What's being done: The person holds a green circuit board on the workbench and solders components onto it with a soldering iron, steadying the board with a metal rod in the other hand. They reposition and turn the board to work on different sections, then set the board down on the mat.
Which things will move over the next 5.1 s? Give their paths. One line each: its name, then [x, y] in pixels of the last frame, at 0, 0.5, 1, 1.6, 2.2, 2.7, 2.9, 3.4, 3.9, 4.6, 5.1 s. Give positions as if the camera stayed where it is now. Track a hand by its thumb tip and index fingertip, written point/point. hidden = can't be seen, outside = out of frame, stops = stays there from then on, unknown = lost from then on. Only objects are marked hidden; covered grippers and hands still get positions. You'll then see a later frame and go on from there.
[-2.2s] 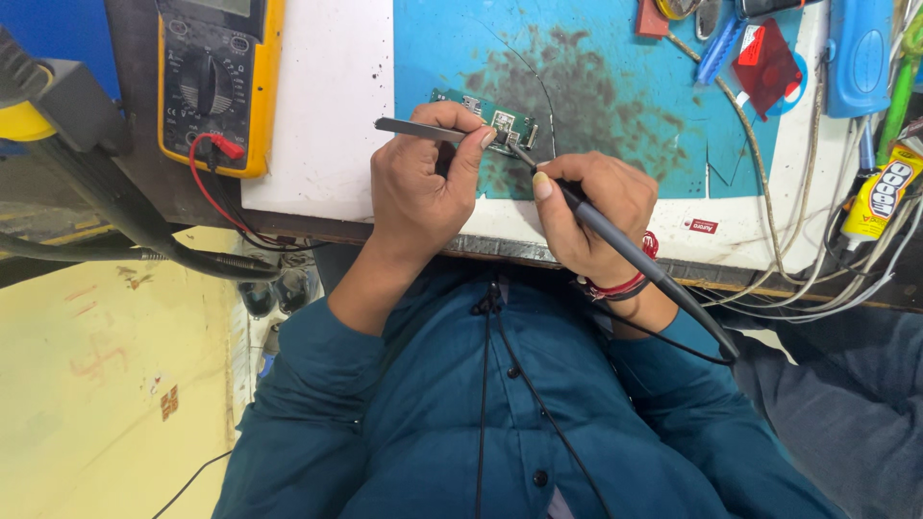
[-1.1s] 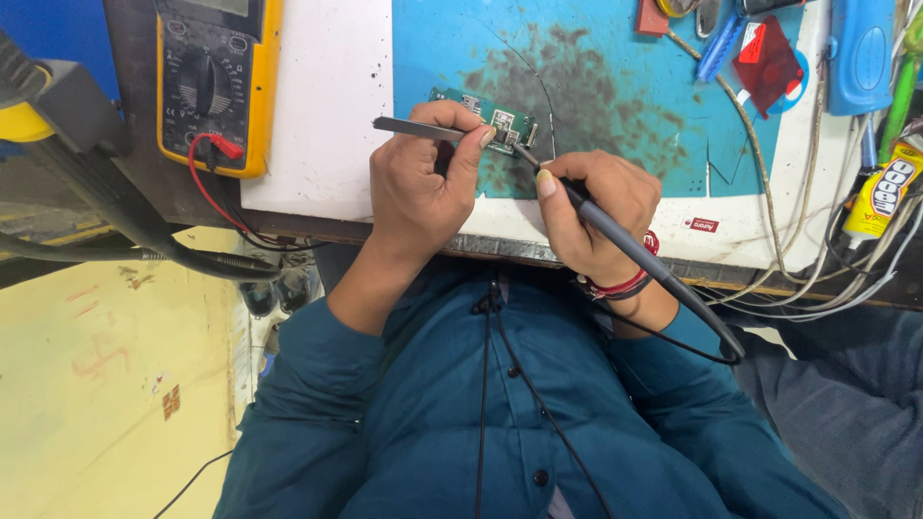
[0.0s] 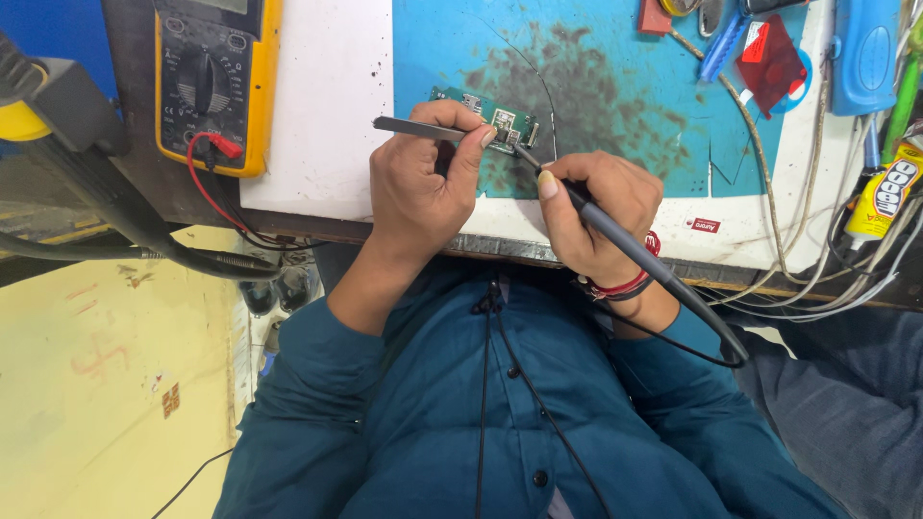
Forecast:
metal tweezers: [434, 133] [433, 131] [431, 131] [431, 134] [428, 134] [428, 139] [428, 140] [426, 141] [426, 139] [384, 131] [389, 131]
gray soldering iron: [604, 223] [603, 223] [601, 222] [601, 225] [601, 225] [601, 228] [600, 228] [599, 231] [598, 228] [586, 235] [587, 236]
left hand: [488, 128]/[475, 128] [488, 126]/[474, 129] [486, 125]/[472, 128] [486, 127]/[472, 130] [484, 128]/[471, 128] [483, 134]/[470, 133] [483, 132]/[470, 135] [480, 133]/[468, 133] [472, 132]/[462, 127] [450, 128]/[438, 119] [454, 126]/[440, 118]
right hand: [547, 172]/[554, 175] [545, 171]/[553, 173] [543, 171]/[551, 171] [542, 174]/[550, 174] [541, 174]/[549, 172] [540, 177]/[548, 177] [539, 178]/[547, 176] [536, 180]/[544, 178] [533, 176]/[539, 171] stops

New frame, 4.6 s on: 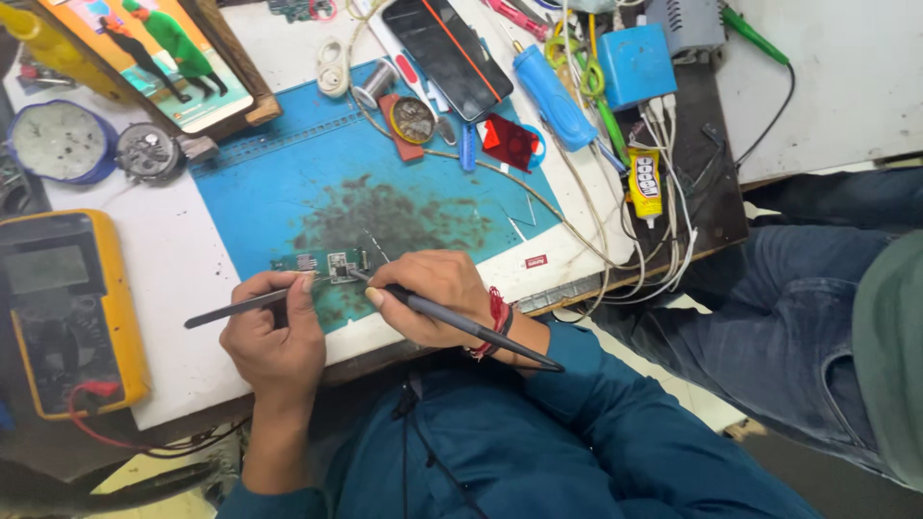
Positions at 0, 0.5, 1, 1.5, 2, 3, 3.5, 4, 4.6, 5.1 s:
metal tweezers: [247, 304] [250, 304] [256, 305] [273, 299] [276, 297] [237, 206] [276, 342] [267, 306] [287, 306] [290, 306]
left hand: [305, 277]/[292, 275] [306, 275]/[292, 274] [312, 276]/[298, 275] [316, 275]/[305, 275] [319, 274]/[309, 276] [254, 197]/[251, 196] [306, 308]/[288, 286] [319, 278]/[311, 270] [332, 279]/[324, 273] [334, 279]/[325, 273]

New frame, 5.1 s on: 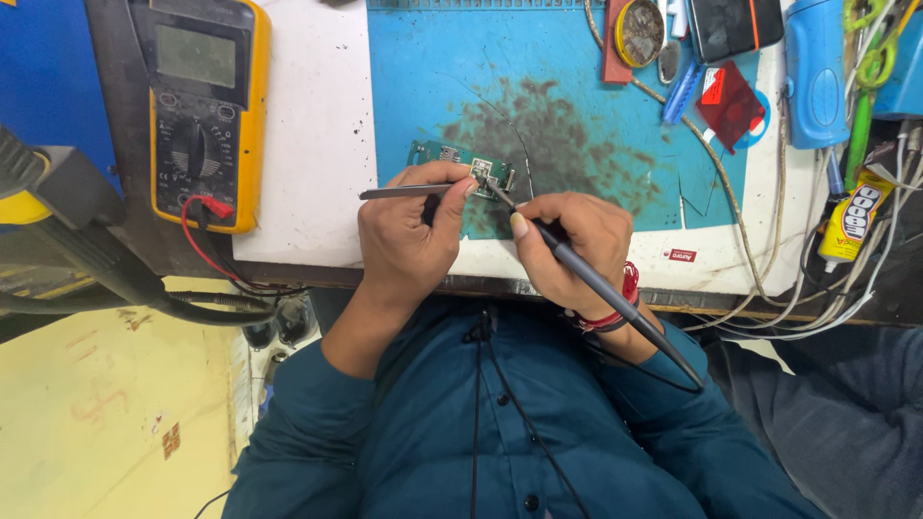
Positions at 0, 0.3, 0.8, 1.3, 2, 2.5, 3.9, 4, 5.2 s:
metal tweezers: [417, 190] [417, 190] [417, 191] [411, 190] [410, 224] [429, 211] stops
gray soldering iron: [581, 268] [581, 268] [583, 271] [543, 255] [571, 250] [588, 267] stops
right hand: [519, 219]/[527, 214] [518, 219]/[526, 215] [521, 220]/[528, 214] [500, 211]/[510, 175] [523, 203]/[547, 171] [518, 214]/[526, 207] stops

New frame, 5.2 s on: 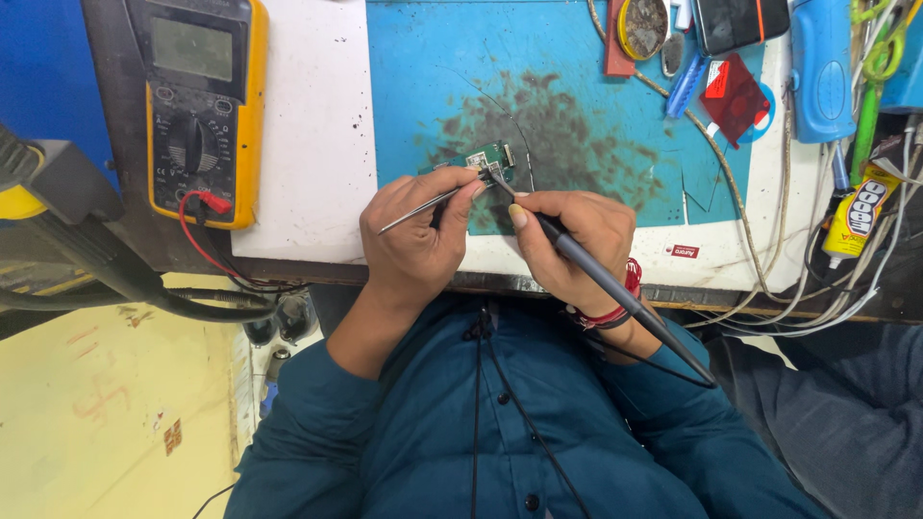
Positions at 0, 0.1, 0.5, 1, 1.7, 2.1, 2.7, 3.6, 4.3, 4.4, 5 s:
green circuit board: [472, 166] [472, 166] [472, 166] [472, 165] [473, 165] [471, 164] [471, 164] [472, 164] [474, 187] [478, 193] [482, 196]
metal tweezers: [425, 206] [424, 207] [424, 207] [425, 206] [425, 207] [423, 206] [422, 207] [422, 207] [402, 210] [402, 208] [426, 203]
gray soldering iron: [586, 261] [586, 261] [589, 260] [590, 260] [592, 260] [587, 259] [591, 259] [587, 260] [549, 243] [550, 239] [599, 252]
right hand: [517, 208]/[525, 198] [516, 208]/[524, 198] [520, 206]/[529, 199] [521, 206]/[529, 201] [522, 204]/[532, 202] [521, 203]/[530, 199] [523, 203]/[532, 201] [520, 203]/[528, 197] [509, 199]/[524, 162] [515, 193]/[532, 155] [534, 201]/[539, 196]

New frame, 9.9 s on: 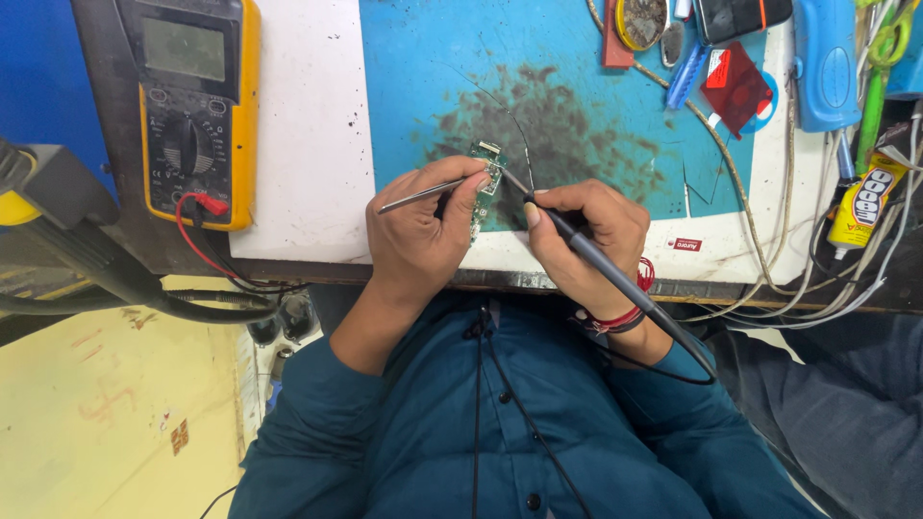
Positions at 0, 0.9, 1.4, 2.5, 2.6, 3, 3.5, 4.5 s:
right hand: [532, 208]/[543, 202] [540, 198]/[557, 177] [524, 208]/[536, 201] stops

